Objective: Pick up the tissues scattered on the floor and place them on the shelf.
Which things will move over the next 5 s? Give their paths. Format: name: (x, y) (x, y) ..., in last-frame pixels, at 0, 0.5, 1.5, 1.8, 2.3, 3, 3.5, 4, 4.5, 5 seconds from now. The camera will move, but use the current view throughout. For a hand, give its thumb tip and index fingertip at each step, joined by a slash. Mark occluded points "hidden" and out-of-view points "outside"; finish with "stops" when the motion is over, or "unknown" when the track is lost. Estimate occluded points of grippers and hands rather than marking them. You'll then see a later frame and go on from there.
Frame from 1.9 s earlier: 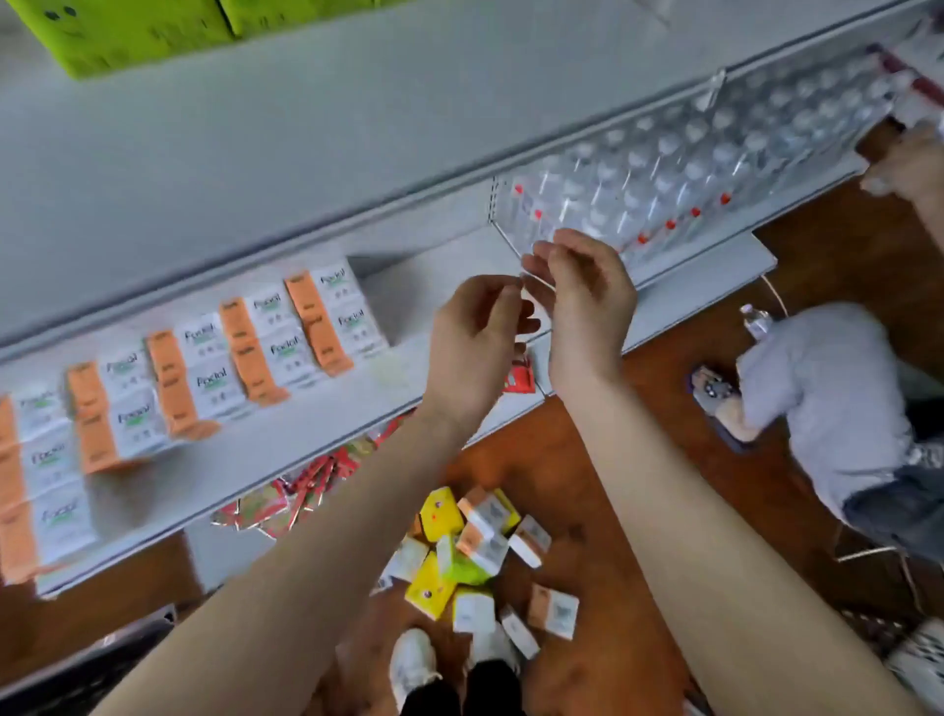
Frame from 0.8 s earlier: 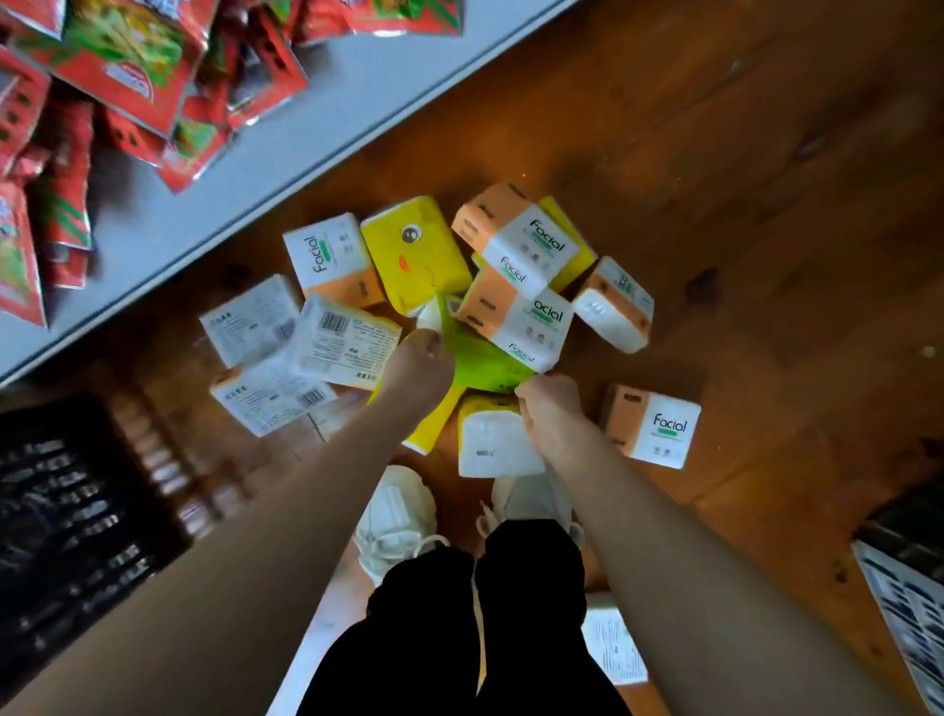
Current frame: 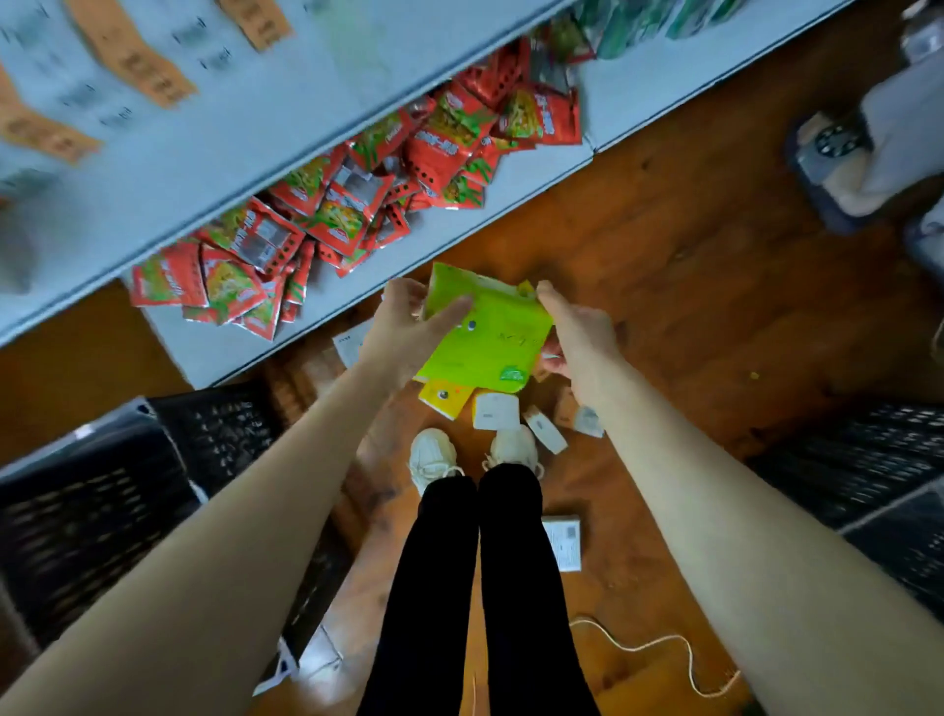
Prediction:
left hand: (483, 291)/(438, 298) outside unknown
right hand: (533, 281)/(538, 317) outside unknown

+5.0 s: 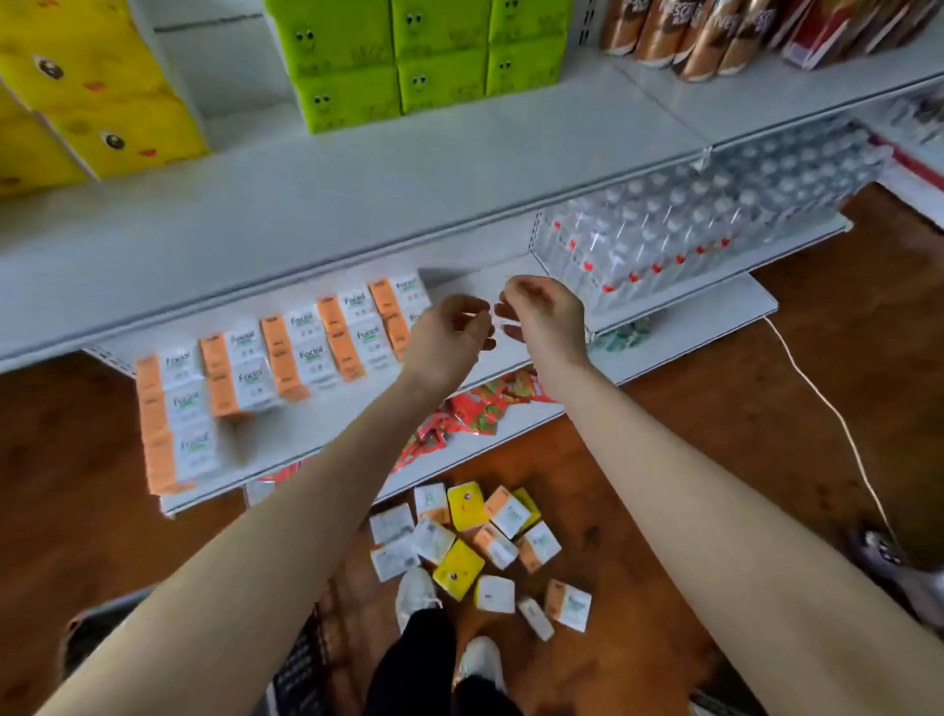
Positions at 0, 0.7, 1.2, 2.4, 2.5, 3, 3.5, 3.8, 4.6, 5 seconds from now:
yellow winking-face tissue pack: (459, 568) (459, 568) (455, 576) (378, 544) (364, 532) (256, 455) outside (14, 244) outside outside
left hand: (480, 318)/(489, 312) (427, 575)/(431, 571) (439, 591)/(438, 597) (328, 533)/(335, 556) (305, 523)/(314, 551) (145, 469)/(163, 464) outside outside outside (31, 249)/(59, 261)
right hand: (509, 287)/(505, 283) (481, 546)/(481, 546) (466, 557)/(471, 545) (418, 506)/(417, 504) (409, 489)/(406, 491) (310, 403)/(310, 386) (18, 278)/(33, 263) (52, 266)/(56, 202) (32, 222)/(52, 191) (117, 240)/(113, 227)

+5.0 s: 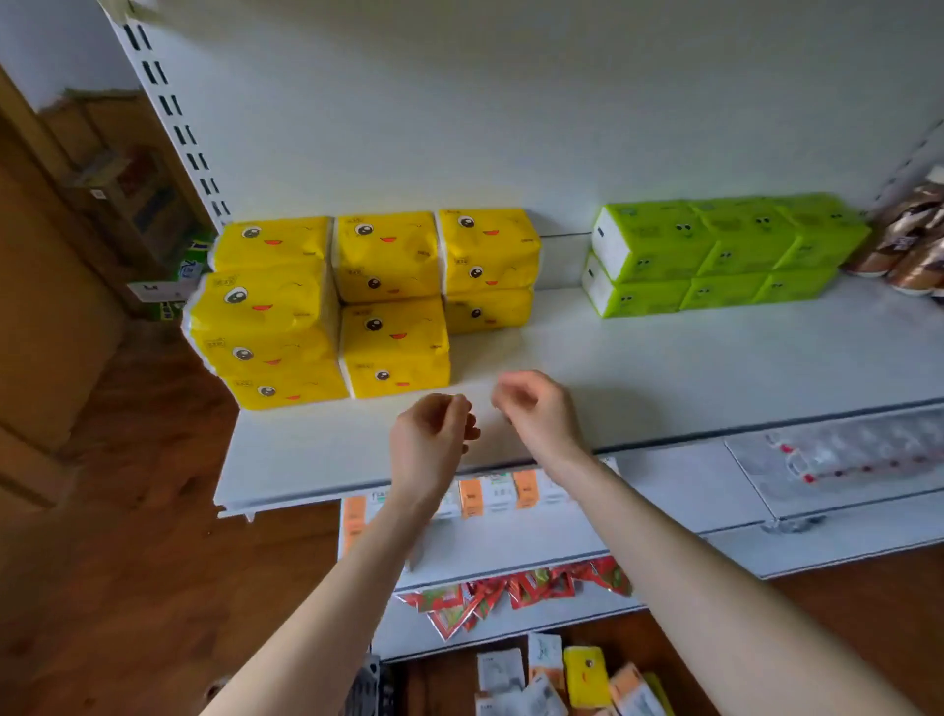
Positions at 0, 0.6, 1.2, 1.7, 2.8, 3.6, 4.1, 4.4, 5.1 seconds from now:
yellow winking-face tissue pack: outside outside outside outside (711, 679) (602, 480) (416, 303) (405, 310) (394, 304)
left hand: (455, 399)/(472, 413) (660, 691)/outside outside outside (700, 679)/(676, 657) (568, 474)/(540, 501) (368, 334)/(365, 318) (359, 367)/(358, 375) (345, 349)/(362, 368)
right hand: (494, 396)/(490, 383) (727, 684)/(720, 683) outside outside (731, 643)/(717, 633) (650, 450)/(645, 452) (457, 298)/(458, 297) (435, 342)/(446, 316) (415, 333)/(430, 321)

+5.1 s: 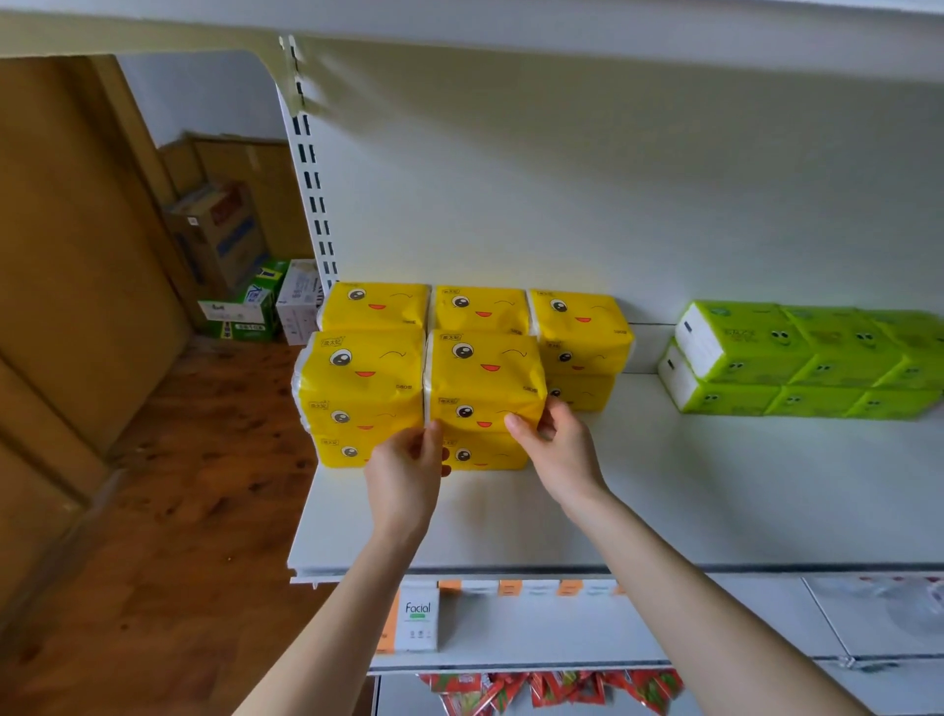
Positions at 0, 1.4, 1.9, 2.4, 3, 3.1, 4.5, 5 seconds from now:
yellow winking-face tissue pack: (485, 381) hidden hidden hidden hidden hidden (466, 379) (466, 379)
yellow winking-face tissue pack: outside outside outside outside outside outside (706, 570) (596, 442)
left hand: (431, 419)/(444, 440) outside outside outside outside outside (622, 540)/(629, 554) (552, 461)/(543, 483)
right hand: (501, 412)/(514, 399) outside outside outside outside outside (746, 558)/(731, 589) (639, 443)/(632, 441)

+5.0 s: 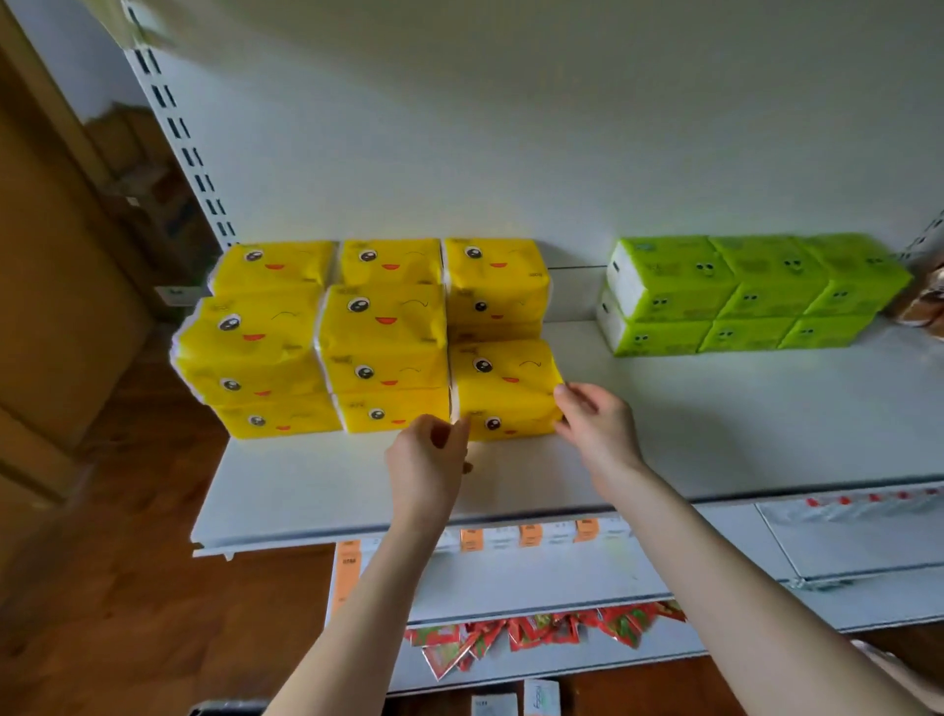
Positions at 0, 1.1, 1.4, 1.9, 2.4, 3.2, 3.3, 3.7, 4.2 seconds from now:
orange and white Facial tissue pack: outside outside outside outside outside outside (677, 710) (559, 657) (459, 601)
left hand: (466, 413)/(460, 435) (720, 581)/(743, 610) outside outside outside outside (648, 708)/(638, 712) (535, 664)/(528, 666) (440, 626)/(433, 622)
right hand: (557, 387)/(554, 387) (781, 548)/(781, 552) outside outside outside outside outside (585, 673)/(591, 666) (480, 613)/(483, 603)

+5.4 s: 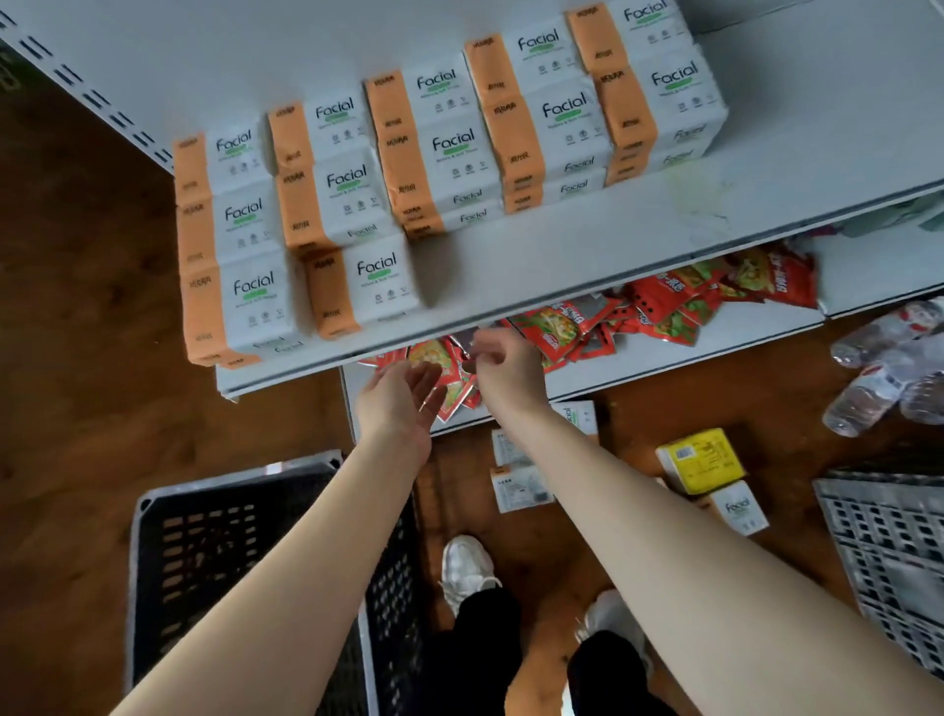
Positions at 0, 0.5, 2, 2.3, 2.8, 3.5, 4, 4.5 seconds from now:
orange and white Facial tissue pack: (575, 421) (575, 421) (551, 447) (491, 430) (368, 302) (356, 282) stops
left hand: (415, 371)/(419, 364) (536, 471)/(541, 468) (540, 444)/(528, 441) (456, 424)/(433, 431) (337, 338)/(323, 324) (330, 339)/(297, 309) (249, 362)/(167, 358) (254, 353)/(200, 344)
right hand: (491, 360)/(474, 336) (589, 464)/(580, 453) (579, 428)/(582, 434) (539, 404)/(544, 410) (408, 317)/(415, 271) (404, 309)/(405, 275) (397, 314)/(401, 260) (394, 305)/(398, 264)

